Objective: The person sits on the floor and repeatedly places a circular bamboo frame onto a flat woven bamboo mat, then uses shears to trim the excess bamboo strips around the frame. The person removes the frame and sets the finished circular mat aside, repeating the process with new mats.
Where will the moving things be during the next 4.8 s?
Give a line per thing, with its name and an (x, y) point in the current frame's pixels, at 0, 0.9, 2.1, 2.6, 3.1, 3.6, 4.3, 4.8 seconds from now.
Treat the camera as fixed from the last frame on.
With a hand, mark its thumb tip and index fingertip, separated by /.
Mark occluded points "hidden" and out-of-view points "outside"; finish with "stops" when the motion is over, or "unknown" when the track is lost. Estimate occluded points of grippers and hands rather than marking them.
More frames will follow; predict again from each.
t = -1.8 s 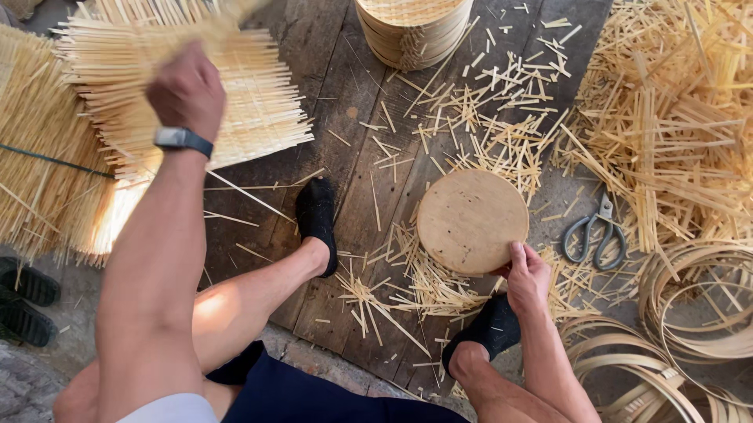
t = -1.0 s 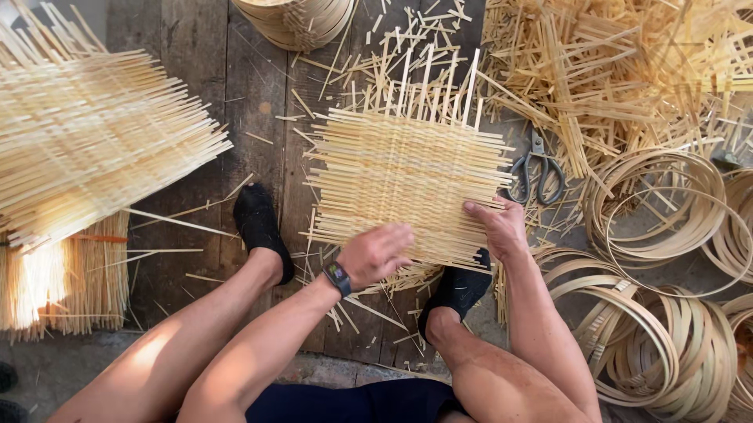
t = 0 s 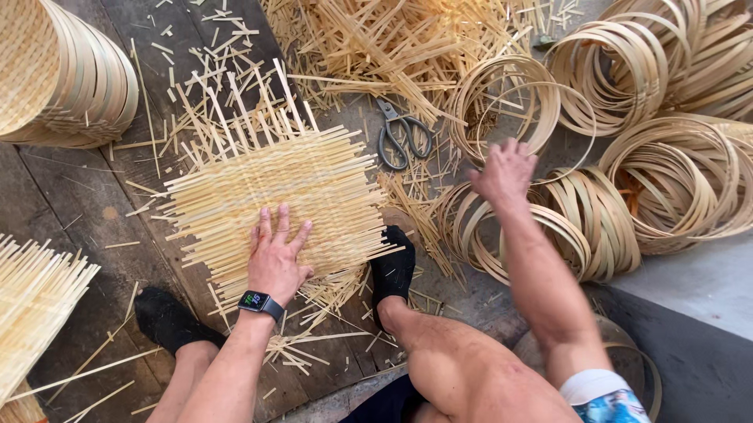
woven bamboo mat: (282, 209) (283, 224) (283, 224) (283, 224) (283, 224) (283, 224) (273, 207) (268, 205)
thin bamboo hoop: (539, 133) (307, 337) (263, 219) (295, 216) (295, 211) (298, 214) (287, 205) (283, 208)
left hand: (313, 272)/(310, 222) (257, 261)/(292, 266) (147, 225)/(175, 241) (243, 232)/(231, 220) (247, 227)/(235, 222) (247, 228)/(238, 221) (260, 162)/(255, 148) (259, 155)/(260, 155)
right hand: (465, 173)/(488, 156) (381, 327)/(354, 344) (347, 178)/(332, 208) (343, 194)/(343, 182) (343, 189)/(348, 182) (346, 191)/(352, 180) (276, 274)/(257, 222) (276, 182)/(260, 157)

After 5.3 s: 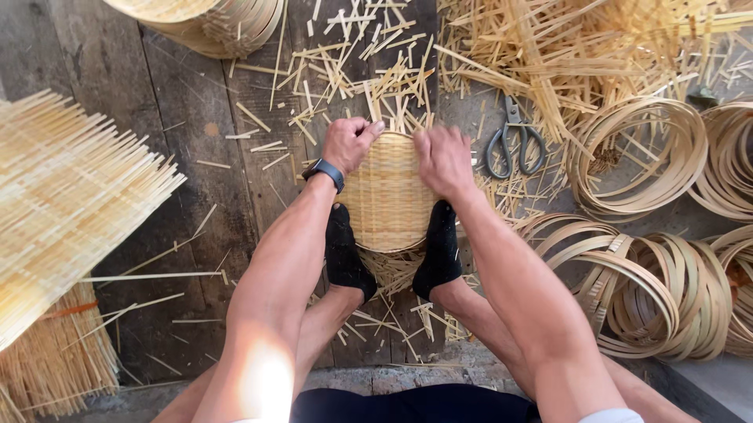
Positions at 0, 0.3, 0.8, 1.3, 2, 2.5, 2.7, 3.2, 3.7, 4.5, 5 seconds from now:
round wooden mold with block base: hidden hidden (410, 187) (387, 198) (396, 203) (397, 206) (399, 205) (406, 217) (405, 222) (397, 222) (394, 224)
woven bamboo mat: (389, 190) (391, 192) (409, 209) (391, 204) (399, 207) (399, 211) (401, 209) (406, 219) (404, 223) (397, 225) (394, 227)
thin bamboo hoop: (389, 192) (390, 193) (407, 213) (388, 202) (396, 205) (397, 208) (398, 208) (404, 218) (403, 222) (397, 222) (394, 224)
gray-handled metal shears: (513, 132) (513, 132) (513, 132) (503, 141) (499, 208) (467, 194) (459, 189) (471, 184) (469, 192) (471, 195) (445, 181)
fringed bamboo offcut strip: hidden hidden hidden hidden hidden hidden hidden (460, 175) (438, 175) (440, 184) (452, 184)
left hand: (382, 122)/(372, 139) (382, 120)/(369, 142) (406, 243)/(408, 241) (403, 219)/(365, 167) (385, 225)/(419, 184) (420, 220)/(400, 185) (420, 226)/(410, 188) (412, 244)/(422, 208) (400, 257)/(420, 233) (407, 252)/(374, 195) (395, 261)/(390, 191)
right hand: (416, 127)/(426, 142) (426, 133)/(414, 151) (588, 198)/(601, 209) (494, 179)/(520, 157) (493, 231)/(509, 214) (473, 207)/(495, 196) (476, 195)/(493, 184) (482, 190)/(494, 183) (477, 191)/(493, 167) (475, 196)/(481, 170) (475, 181)/(479, 173)

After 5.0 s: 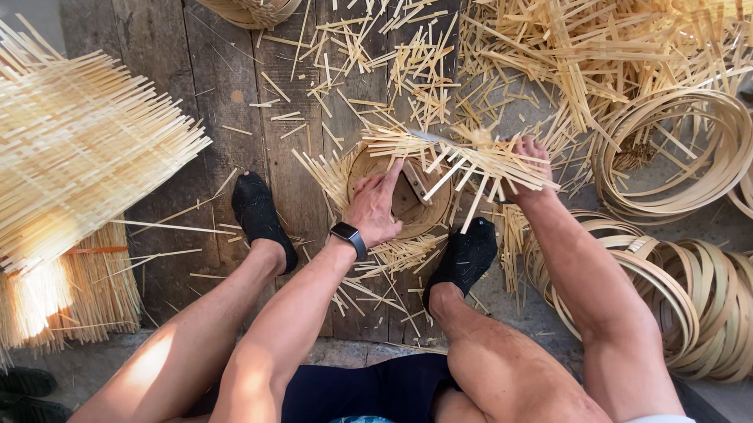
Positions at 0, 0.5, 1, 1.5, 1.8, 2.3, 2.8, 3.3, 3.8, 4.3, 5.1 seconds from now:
round wooden mold with block base: (400, 189) (396, 180) (401, 183) (397, 186) (398, 190) (400, 189) (399, 186) (401, 190) (419, 194) (422, 197) (414, 174)
woven bamboo mat: (398, 192) (396, 181) (400, 182) (397, 186) (398, 190) (400, 189) (400, 184) (404, 187) (422, 190) (423, 194) (415, 174)
thin bamboo hoop: (400, 189) (396, 181) (400, 182) (397, 186) (398, 190) (400, 189) (400, 184) (404, 187) (422, 190) (423, 194) (415, 174)
gray-handled metal shears: (465, 155) (466, 152) (468, 149) (469, 156) (457, 153) (467, 153) (545, 189) (573, 90) (532, 111) stops
fringed bamboo offcut strip: (473, 159) (499, 166) (509, 157) (530, 139) (533, 122) (543, 103) (565, 107) (554, 18) hidden hidden hidden
left hand: (399, 227)/(397, 155) (425, 205)/(367, 160) (411, 219)/(391, 147) (418, 217)/(413, 156) (406, 226)/(426, 173) (390, 227)/(432, 196) (402, 218)/(437, 194) (390, 162)/(374, 140) (417, 157)/(409, 136) (383, 180)/(376, 170) (387, 204)/(389, 203)
right hand: (497, 157)/(503, 150) (483, 164)/(498, 142) (480, 160)/(494, 142) (494, 164)/(504, 140) (481, 170)/(495, 157) (483, 163)/(503, 145) (542, 211)/(552, 207) (565, 100)/(600, 113) (458, 165)/(463, 161) (467, 197)/(466, 194) (454, 197)/(451, 200)

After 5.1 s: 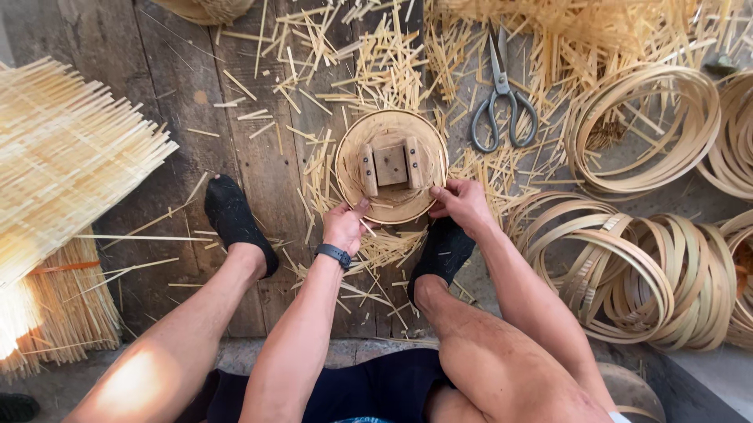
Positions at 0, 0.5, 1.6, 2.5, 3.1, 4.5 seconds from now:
round wooden mold with block base: (391, 166) (410, 168) (454, 157) (436, 159) (396, 151) (332, 167)
woven bamboo mat: (391, 166) (396, 149) outside outside outside outside
thin bamboo hoop: (391, 166) (396, 149) outside outside outside outside
woven bamboo mat: (65, 155) (65, 155) (65, 155) (65, 155) (65, 155) (259, 162)
left hand: (366, 198)/(368, 196) (365, 160)/(369, 145) outside outside (256, 42)/outside (244, 201)/(225, 185)
right hand: (431, 187)/(430, 189) (414, 183)/(424, 161) (510, 182)/(488, 158) (491, 184)/(473, 166) (460, 168)/(437, 149) (478, 150)/(441, 154)

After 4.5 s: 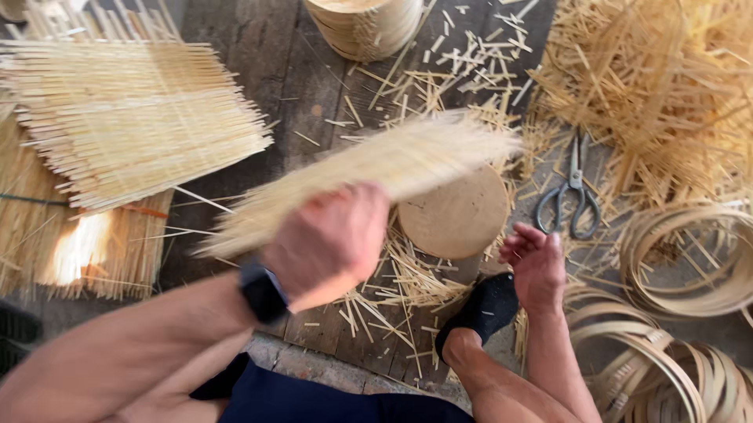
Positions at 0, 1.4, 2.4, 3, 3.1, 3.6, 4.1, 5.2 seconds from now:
woven bamboo mat: (359, 182) (464, 199) (458, 198) (462, 208) stops
thin bamboo hoop: hidden (712, 264) outside (541, 232) (521, 250) (487, 222) (462, 212) (463, 207)
left hand: (367, 213)/(356, 195) (442, 262)/(472, 217) (453, 262)/(468, 211) (444, 177)/(464, 185) (437, 183)/(455, 197) (412, 170)/(422, 190) (412, 189)/(410, 181) (411, 190)/(407, 183)
right hand: (557, 233)/(518, 226) (655, 279)/(652, 278) outside/(751, 304) (720, 274)/(639, 253) (670, 237)/(607, 247) (596, 234)/(559, 241) (521, 224)/(531, 216) (522, 217)/(530, 212)

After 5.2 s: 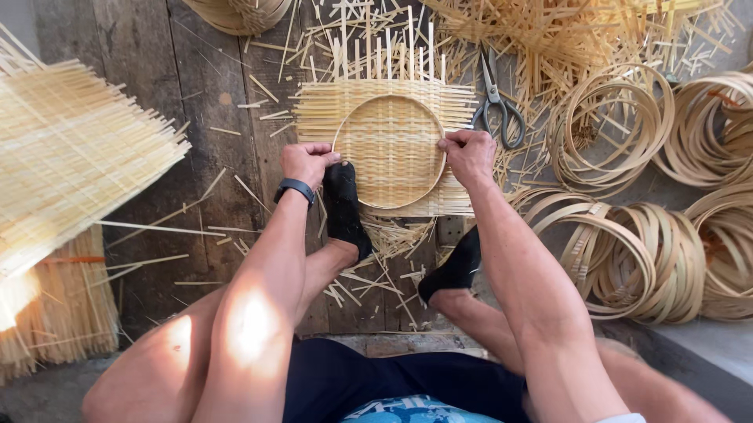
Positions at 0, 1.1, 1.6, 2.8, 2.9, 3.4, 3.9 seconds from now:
round wooden mold with block base: hidden hidden hidden hidden hidden (425, 138) (385, 156)
woven bamboo mat: (386, 146) (390, 129) (390, 133) (390, 158) (398, 167) (418, 142) (387, 158)
thin bamboo hoop: (389, 152) (392, 134) (390, 140) (393, 158) (398, 167) (419, 151) (385, 158)
left hand: (336, 152)/(329, 147) (385, 81)/(385, 81) (385, 82)/(384, 90) (351, 123)/(353, 130) (357, 134)/(337, 129) (397, 173)/(408, 170) (413, 167)/(349, 135)
right hand: (442, 141)/(448, 134) (362, 192)/(367, 147) (408, 96)/(407, 77) (364, 93)/(380, 97) (404, 69)/(407, 77) (553, 162)/(552, 162) (480, 150)/(499, 131)

